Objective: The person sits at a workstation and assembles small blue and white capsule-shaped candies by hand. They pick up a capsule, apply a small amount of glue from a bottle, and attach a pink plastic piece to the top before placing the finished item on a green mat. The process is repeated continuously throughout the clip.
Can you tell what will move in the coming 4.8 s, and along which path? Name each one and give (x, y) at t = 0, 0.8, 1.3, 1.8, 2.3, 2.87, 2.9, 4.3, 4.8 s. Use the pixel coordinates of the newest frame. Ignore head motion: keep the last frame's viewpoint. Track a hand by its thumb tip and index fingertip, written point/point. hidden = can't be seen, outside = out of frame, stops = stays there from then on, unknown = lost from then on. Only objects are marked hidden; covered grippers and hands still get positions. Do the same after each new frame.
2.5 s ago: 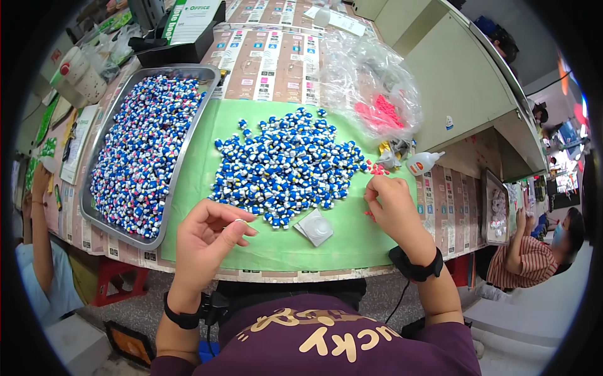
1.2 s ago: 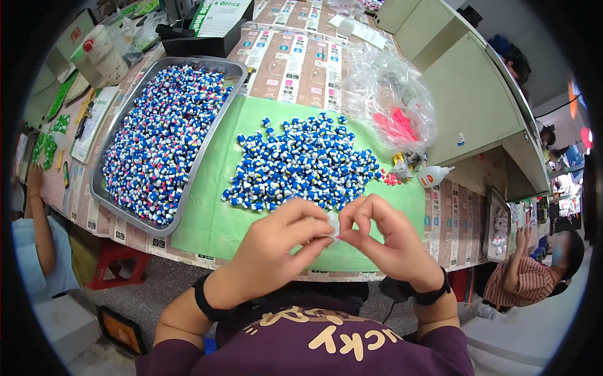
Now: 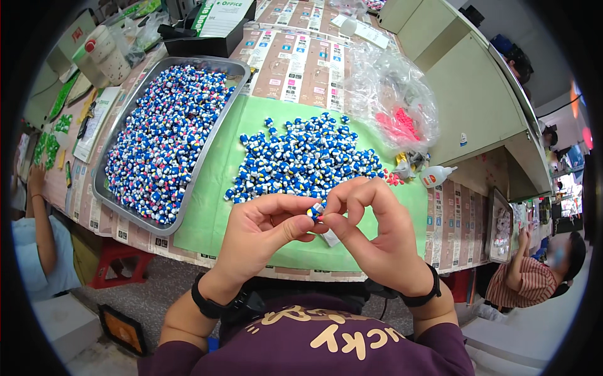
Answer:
blue and white capsule toy: (316, 212) (156, 174) hidden hidden hidden hidden hidden hidden hidden
blue and white capsule toy: (230, 195) (230, 195) (235, 200) (241, 206) hidden hidden hidden (315, 219) (318, 232)
small pink plastic piece: hidden hidden hidden hidden hidden hidden hidden (317, 225) (308, 236)
left hand: (308, 222)/(315, 202) (158, 182)/(153, 167) (232, 203)/(234, 187) (229, 211)/(230, 202) (333, 237)/(337, 233) (327, 250)/(336, 241) (326, 249)/(336, 238) (303, 223)/(310, 206) (303, 236)/(309, 218)
right hand: (330, 222)/(347, 218) (400, 207)/(403, 204) (389, 211)/(391, 208) (388, 207)/(393, 203) (346, 241)/(356, 245) (348, 239)/(364, 235) (349, 237)/(364, 232) (328, 230)/(343, 237) (346, 235)/(380, 225)

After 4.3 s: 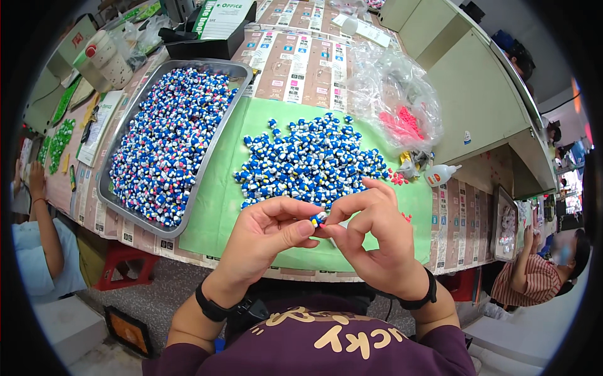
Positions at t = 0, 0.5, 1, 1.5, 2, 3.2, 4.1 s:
blue and white capsule toy: (318, 220) (321, 233) (163, 183) (209, 216) (198, 222) (338, 238) hidden
small pink plastic piece: (321, 226) (312, 237) (262, 228) (200, 216) (189, 222) (343, 236) hidden
left hand: (307, 224)/(314, 207) (307, 237)/(313, 219) (158, 187)/(157, 176) (181, 208)/(217, 211) (172, 207)/(207, 217) (333, 241)/(338, 234) (265, 214)/(259, 202)
right hand: (332, 230)/(347, 238) (350, 236)/(384, 225) (394, 217)/(393, 216) (394, 221)/(395, 220) (394, 219)/(396, 217) (347, 239)/(363, 243) (370, 224)/(373, 223)

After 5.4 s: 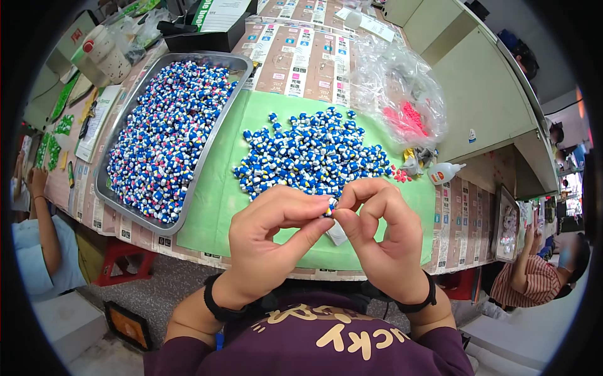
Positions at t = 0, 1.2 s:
left hand: (325, 225)/(324, 208) (264, 216)/(265, 203)
right hand: (338, 217)/(364, 228) (399, 216)/(399, 217)

